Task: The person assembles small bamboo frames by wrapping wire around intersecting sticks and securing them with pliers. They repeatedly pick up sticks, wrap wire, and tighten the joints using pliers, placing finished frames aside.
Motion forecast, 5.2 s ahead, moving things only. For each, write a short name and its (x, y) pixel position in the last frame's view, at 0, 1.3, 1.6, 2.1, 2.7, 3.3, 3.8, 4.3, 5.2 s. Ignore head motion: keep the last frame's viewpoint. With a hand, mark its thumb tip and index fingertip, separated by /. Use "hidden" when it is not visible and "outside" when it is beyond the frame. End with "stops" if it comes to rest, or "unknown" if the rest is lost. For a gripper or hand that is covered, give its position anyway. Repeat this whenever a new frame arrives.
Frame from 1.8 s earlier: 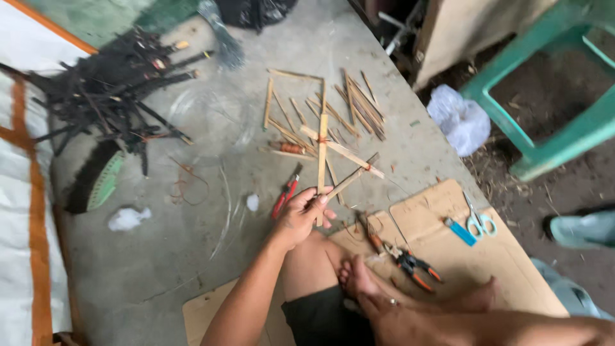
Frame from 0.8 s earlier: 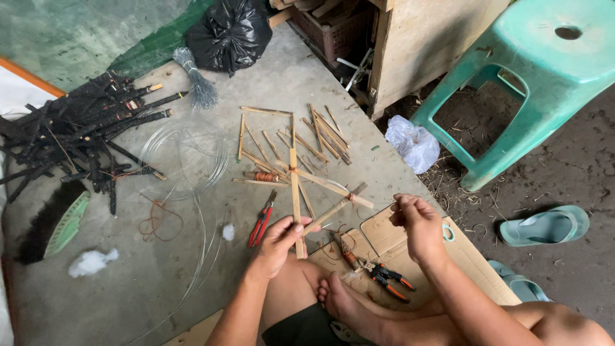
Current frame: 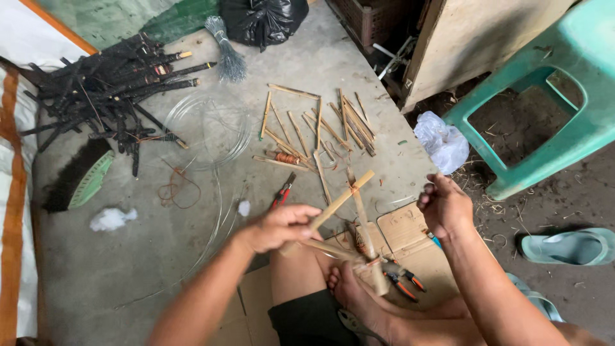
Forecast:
triangular bamboo frame: (344, 229) (366, 130) (393, 127) (347, 104) (339, 138) (293, 80) (317, 105) (376, 177) (328, 149)
strand of thin silver wire: hidden (239, 199) (343, 235) (344, 192) (346, 150) (348, 106) (351, 236) (337, 245) (283, 189)
left hand: (310, 233)/(324, 214) (402, 242)/(407, 228) (304, 168)/(307, 153) (341, 136)/(341, 133) (327, 163)/(328, 152) (281, 110)/(282, 98) (309, 136)/(315, 121) (347, 196)/(362, 189) (298, 196)/(327, 159)
right hand: (438, 170)/(430, 174) (400, 137)/(399, 130) (450, 132)/(440, 122) (400, 118)/(421, 94) (356, 177)/(352, 168) (383, 163)/(385, 156) (373, 184)/(377, 161) (363, 161)/(337, 128) (339, 190)/(334, 172)

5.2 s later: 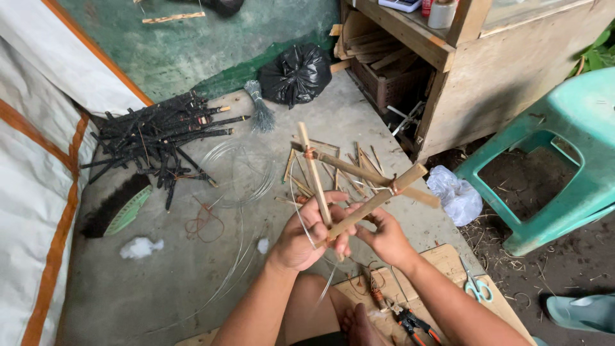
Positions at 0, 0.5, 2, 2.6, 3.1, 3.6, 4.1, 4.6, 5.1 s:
triangular bamboo frame: (346, 190) (386, 201) (506, 183) (494, 120) (372, 154) (333, 214) (325, 211) (311, 215) (315, 212)
strand of thin silver wire: (304, 223) (349, 222) (352, 183) (341, 146) (331, 245) (315, 322) (330, 310) (325, 328) outside
left hand: (321, 226)/(345, 197) (367, 222)/(366, 228) (266, 188)/(272, 179) (228, 189)/(239, 184) unknown
right hand: (353, 230)/(349, 213) (386, 219)/(367, 211) (480, 205)/(485, 182) (482, 147)/(485, 138) (418, 161)/(423, 161) (365, 214)/(363, 210) (367, 228)/(365, 217) outside outside

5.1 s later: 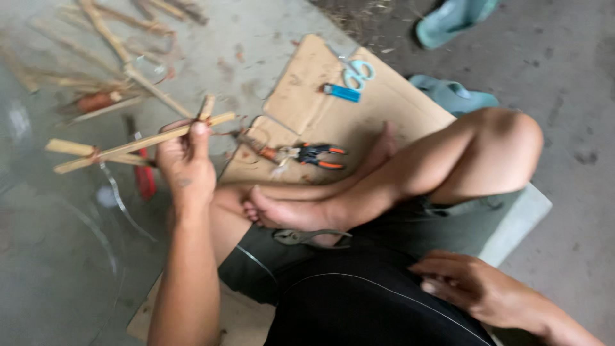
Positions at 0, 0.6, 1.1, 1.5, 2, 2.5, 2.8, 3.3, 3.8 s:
triangular bamboo frame: (142, 144) (139, 166) (142, 142) (189, 136) (157, 128) (168, 139) (178, 137) (198, 138) (196, 146)
strand of thin silver wire: (322, 276) (249, 286) (259, 270) (261, 265) (241, 260) (246, 268) (242, 271) (242, 277) (249, 282)
left hand: (198, 126)/(196, 125) (180, 141)/(178, 139) (186, 131)/(193, 132) (219, 126)/(229, 130) (197, 114)/(206, 117) (213, 131)/(220, 130) (221, 134)/(235, 136) (228, 141)/(247, 146) (222, 147)/(257, 136)
right hand: (425, 285)/(412, 272) (420, 309)/(386, 310) (331, 151)/(324, 131) (293, 147)/(281, 143) (288, 133)/(276, 129) (286, 134)/(273, 133) (294, 120)/(279, 110) (271, 132)/(259, 126) (259, 144)/(247, 143)

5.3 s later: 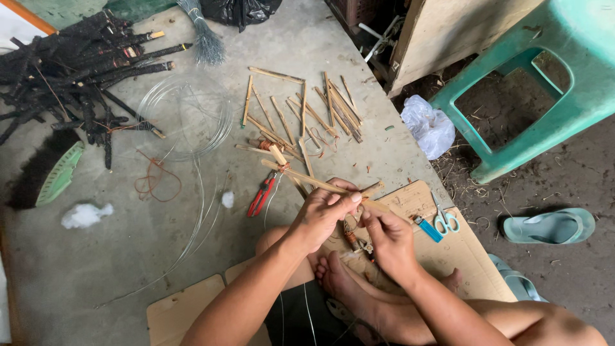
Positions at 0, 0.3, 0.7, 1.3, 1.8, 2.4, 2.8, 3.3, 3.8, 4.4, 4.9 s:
triangular bamboo frame: (319, 183) (319, 183) (322, 188) (323, 189) (318, 187) (334, 198) (340, 214) (323, 204) (306, 202) (310, 211) (304, 214)
strand of thin silver wire: (308, 312) (307, 313) (305, 313) (301, 314) (305, 317) (312, 313) (306, 325) (307, 324) (316, 318) (325, 309) (324, 307)
left hand: (356, 197)/(359, 194) (354, 196)/(358, 195) (359, 202)/(364, 199) (357, 202)/(362, 199) (357, 201)/(359, 201) (370, 227)/(371, 223) (373, 245)/(369, 243) (356, 217)/(354, 224) (347, 208)/(344, 203) (349, 209)/(345, 198) (349, 213)/(344, 199)
right hand: (366, 216)/(359, 209) (369, 225)/(365, 218) (371, 215)/(367, 206) (370, 216)/(365, 209) (368, 243)/(363, 234) (397, 249)/(377, 227) (386, 234)/(379, 228) (366, 222)/(367, 221) (358, 231)/(350, 231) (355, 230)/(349, 233) (364, 224)/(351, 225)

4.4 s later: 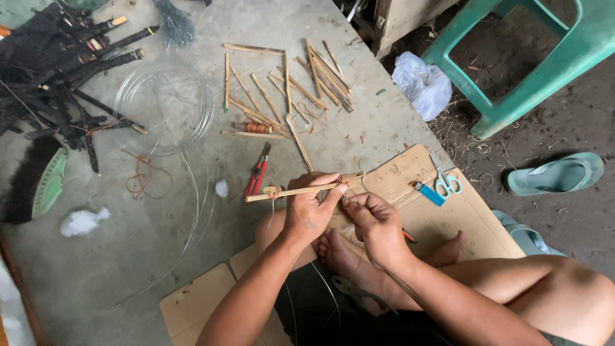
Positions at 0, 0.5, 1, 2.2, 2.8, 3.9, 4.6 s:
triangular bamboo frame: (303, 190) (295, 195) (297, 200) (305, 208) (304, 199) (280, 181) (185, 207)
strand of thin silver wire: (327, 286) (325, 287) (333, 284) (334, 266) (331, 277) (322, 287) (273, 290)
left hand: (344, 184)/(338, 173) (343, 190)/(337, 175) (342, 188)/(333, 175) (346, 187)/(337, 174) (340, 187)/(334, 175) (321, 170)/(318, 158) (240, 184)/(237, 174)
right hand: (352, 204)/(347, 208) (361, 198)/(347, 201) (346, 208)/(344, 205) (347, 189)/(346, 194) (349, 204)/(350, 187) (384, 231)/(388, 222) (371, 272)/(373, 257)

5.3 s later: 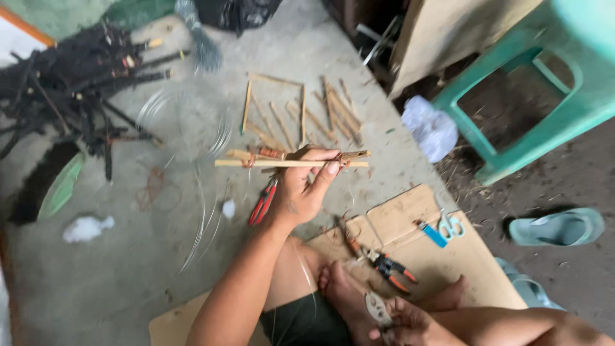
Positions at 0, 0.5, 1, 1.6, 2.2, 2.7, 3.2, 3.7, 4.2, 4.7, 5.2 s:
triangular bamboo frame: (288, 161) (358, 148) (344, 155) (345, 157) (333, 161) (328, 164) (325, 164) (341, 172) (339, 178) (336, 169) (335, 186)
strand of thin silver wire: (306, 274) (350, 247) (339, 239) (339, 246) (360, 266) (353, 265) (357, 271) (334, 258) (336, 264) (337, 258) (345, 277)
grey metal pliers: (381, 317) (474, 217) (445, 209) (434, 203) (420, 185) (419, 202) (416, 209) (413, 208) (403, 208) (397, 204) (405, 230)
left hand: (337, 163)/(337, 150) (404, 156)/(397, 148) (400, 165)/(396, 159) (402, 168)/(398, 163) (381, 161)/(377, 146) (374, 161)/(371, 150) (376, 165)/(374, 153) (378, 174)/(378, 162) (380, 177)/(378, 168) (372, 174)/(372, 166) (376, 181)/(376, 173)
right hand: (392, 306)/(387, 304) (453, 229)/(445, 201) (444, 238)/(435, 182) (440, 232)/(428, 176) (426, 225)/(417, 171) (404, 234)/(386, 199) (402, 257)/(371, 210) (417, 238)/(404, 218) (415, 242)/(406, 187) (407, 235)/(401, 210) (401, 270)/(376, 232)

